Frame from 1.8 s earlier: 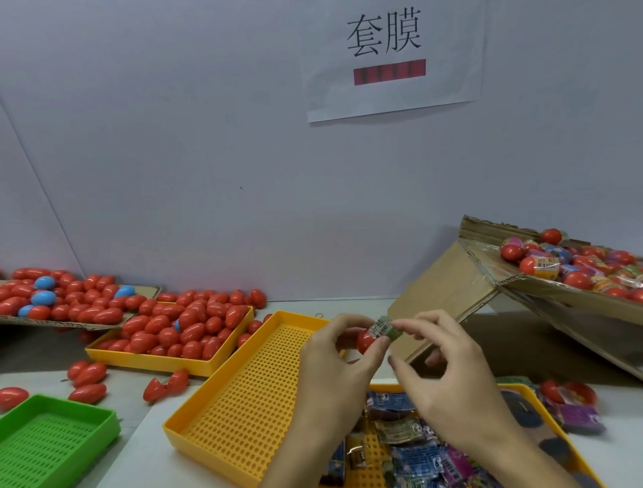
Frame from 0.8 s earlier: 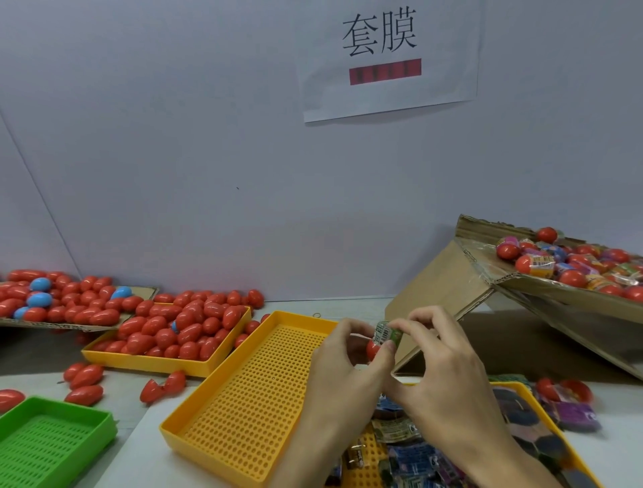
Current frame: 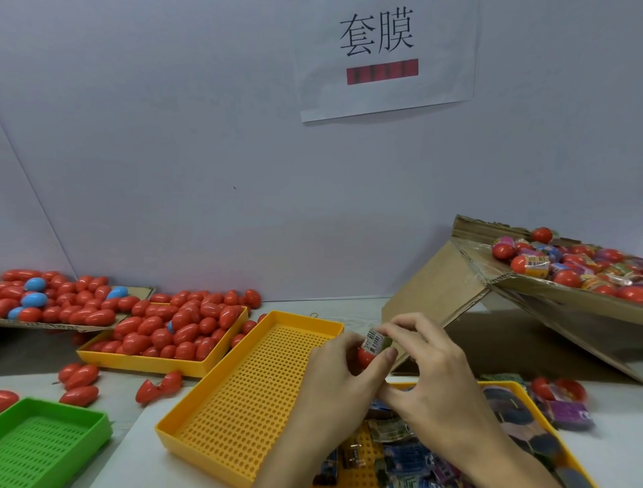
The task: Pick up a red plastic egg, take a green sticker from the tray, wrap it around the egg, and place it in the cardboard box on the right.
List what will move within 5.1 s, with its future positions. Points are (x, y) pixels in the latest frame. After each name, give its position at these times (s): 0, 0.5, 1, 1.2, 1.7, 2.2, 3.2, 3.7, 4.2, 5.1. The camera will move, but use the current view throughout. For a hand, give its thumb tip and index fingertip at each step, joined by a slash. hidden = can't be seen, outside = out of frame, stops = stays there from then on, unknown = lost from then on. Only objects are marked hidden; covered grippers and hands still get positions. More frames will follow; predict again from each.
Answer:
red plastic egg: (367, 355) (367, 357) (368, 356) (373, 348) (379, 349) (382, 340) (370, 346) (369, 365) (377, 340) (381, 354)
green printed sticker sleeve: (375, 343) (372, 346) (372, 346) (373, 341) (382, 344) (383, 347) (366, 352) (372, 361) (373, 342) (383, 346)
left hand: (398, 344)/(381, 363) (392, 339)/(385, 364) (391, 339)/(392, 352) (393, 336)/(392, 352) (372, 326)/(399, 347) (372, 329)/(403, 340) (383, 335)/(398, 352) (368, 338)/(388, 345) (382, 329)/(403, 350) (374, 327)/(375, 332)
right hand: (361, 381)/(366, 327) (365, 378)/(367, 335) (364, 375)/(365, 328) (368, 369)/(373, 323) (370, 365)/(372, 323) (373, 366)/(372, 321) (365, 381)/(362, 341) (361, 382)/(357, 343) (369, 369)/(372, 325) (369, 369)/(371, 321)

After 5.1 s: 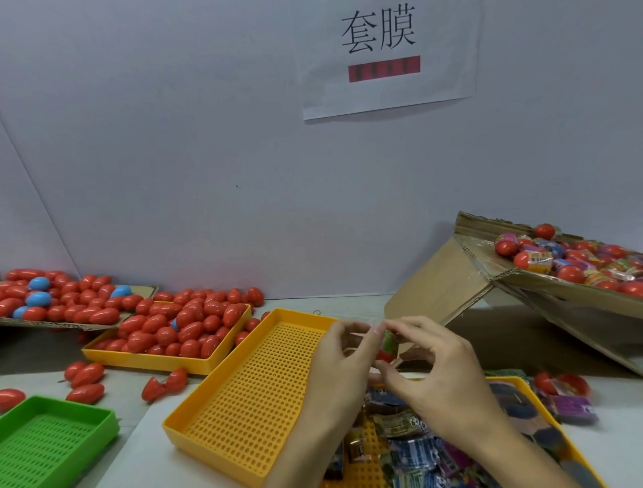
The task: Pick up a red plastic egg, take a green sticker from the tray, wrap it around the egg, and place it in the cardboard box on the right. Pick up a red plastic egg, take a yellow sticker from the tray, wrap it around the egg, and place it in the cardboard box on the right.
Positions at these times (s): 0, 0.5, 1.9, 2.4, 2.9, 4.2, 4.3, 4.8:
red plastic egg: (255, 297) (255, 297) hidden hidden (318, 263) (340, 347) (342, 349) (356, 359)
yellow printed sticker sleeve: hidden hidden hidden hidden hidden (407, 392) (408, 375) (400, 346)
left hand: (379, 323)/(379, 328) (384, 326)/(401, 342) (259, 283)/(253, 275) (251, 306)/(249, 286) (322, 275)/(319, 275) (350, 339)/(357, 341) (360, 342)/(361, 354) (400, 339)/(395, 359)
right hand: (374, 365)/(376, 318) (383, 352)/(378, 307) (375, 365)/(366, 369) (380, 362)/(370, 368) (400, 368)/(391, 396) (394, 369)/(395, 383) (401, 348)/(401, 365) (401, 326)/(392, 340)

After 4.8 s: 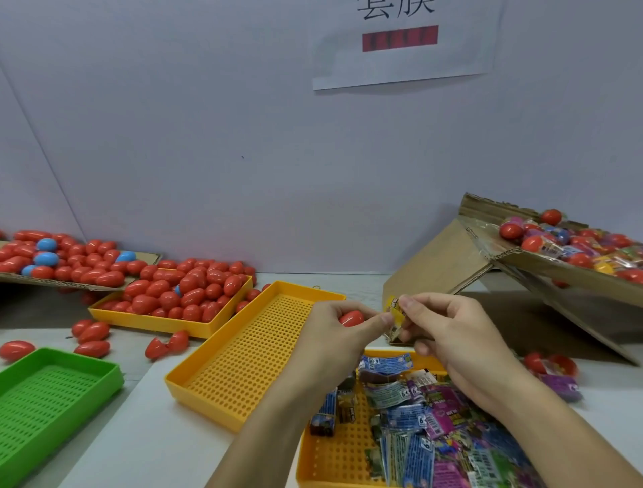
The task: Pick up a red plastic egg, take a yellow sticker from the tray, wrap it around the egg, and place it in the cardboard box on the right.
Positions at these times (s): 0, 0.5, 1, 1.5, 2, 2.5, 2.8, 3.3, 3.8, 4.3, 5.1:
red plastic egg: (352, 320) (353, 322) (352, 322) (350, 321) (342, 314) (348, 319) (346, 319) (345, 321) (362, 315) (374, 316) (373, 319)
yellow printed sticker sleeve: (396, 317) (397, 324) (396, 327) (399, 326) (387, 325) (387, 333) (389, 326) (390, 326) (405, 311) (401, 307) (388, 311)
left hand: (396, 311)/(390, 329) (399, 314)/(390, 341) (395, 313)/(389, 342) (394, 315)/(392, 334) (384, 303)/(385, 317) (389, 309)/(388, 325) (387, 310)/(383, 327) (388, 310)/(388, 329) (376, 319)/(367, 302) (379, 303)/(383, 308) (371, 302)/(372, 306)
right hand: (398, 299)/(389, 311) (397, 308)/(381, 298) (401, 313)/(377, 290) (403, 311)/(386, 283) (389, 318)/(375, 312) (394, 316)/(368, 334) (397, 312)/(368, 326) (394, 319)/(381, 325) (412, 296)/(404, 301) (411, 296)/(405, 299) (394, 314)/(390, 303)

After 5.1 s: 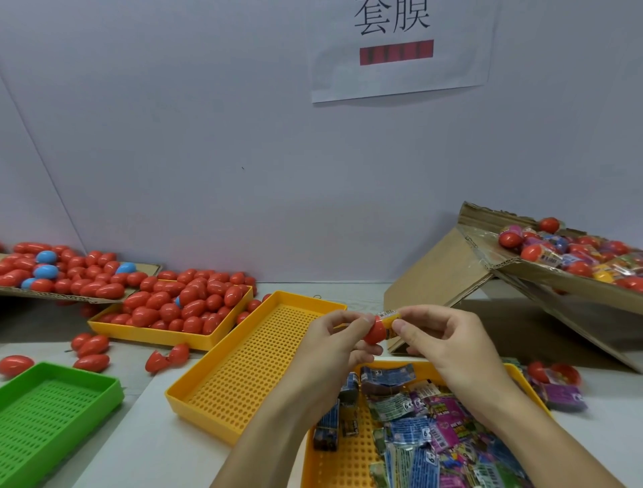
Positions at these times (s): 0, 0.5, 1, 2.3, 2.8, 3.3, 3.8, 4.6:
red plastic egg: (375, 330) (379, 330) (381, 333) (376, 330) (370, 321) (371, 325) (366, 317) (380, 320)
yellow printed sticker sleeve: (390, 322) (396, 319) (399, 320) (390, 321) (384, 311) (386, 317) (379, 306) (388, 314)
left hand: (373, 313)/(374, 317) (391, 334)/(385, 319) (390, 332)/(386, 322) (398, 330)/(391, 312) (387, 317)/(381, 308) (395, 322)/(384, 309) (385, 313)/(380, 304) (393, 317)/(388, 315)
right hand: (396, 325)/(392, 313) (407, 320)/(396, 310) (410, 312)/(395, 308) (400, 316)/(390, 314) (395, 321)/(392, 307) (393, 321)/(390, 311) (378, 335)/(384, 295) (377, 341)/(387, 306)

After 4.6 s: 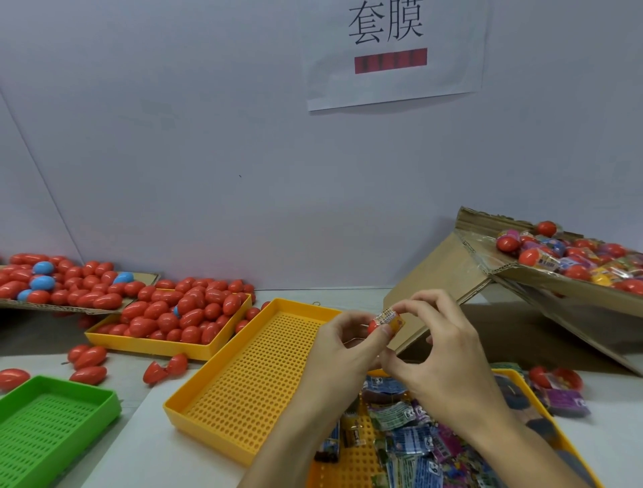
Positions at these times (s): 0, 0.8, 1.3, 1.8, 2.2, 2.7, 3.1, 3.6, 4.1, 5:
left hand: (393, 324)/(388, 322) (385, 316)/(386, 312) (385, 317)/(382, 317) (373, 310)/(379, 315) (372, 312)/(382, 316) (390, 318)/(383, 314) (387, 318)/(381, 317) (389, 320)/(380, 326) (384, 314)/(389, 325) (375, 310)/(393, 324)

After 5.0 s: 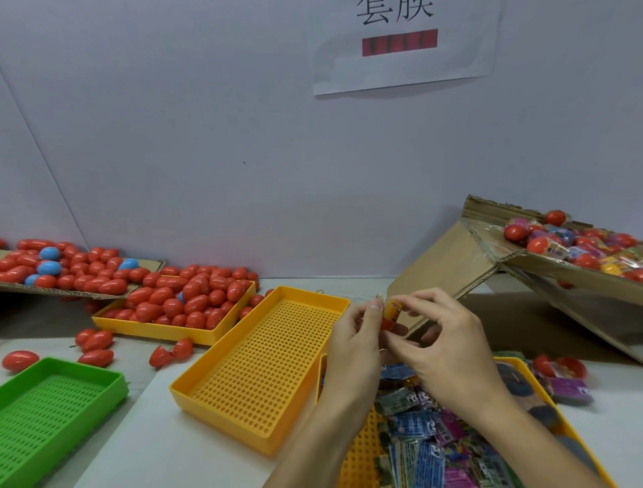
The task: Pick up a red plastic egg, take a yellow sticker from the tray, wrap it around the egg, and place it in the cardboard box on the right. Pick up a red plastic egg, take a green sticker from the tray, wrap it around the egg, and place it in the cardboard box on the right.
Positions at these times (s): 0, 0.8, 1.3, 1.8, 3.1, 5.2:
left hand: (380, 297)/(397, 311) (393, 300)/(412, 311) (373, 298)/(400, 328) (373, 297)/(403, 320) (382, 300)/(396, 314) (287, 257)/(284, 258)
right hand: (380, 329)/(384, 294) (385, 329)/(386, 295) (377, 336)/(383, 300) (379, 333)/(384, 298) (380, 320)/(381, 283) (396, 333)/(382, 318)

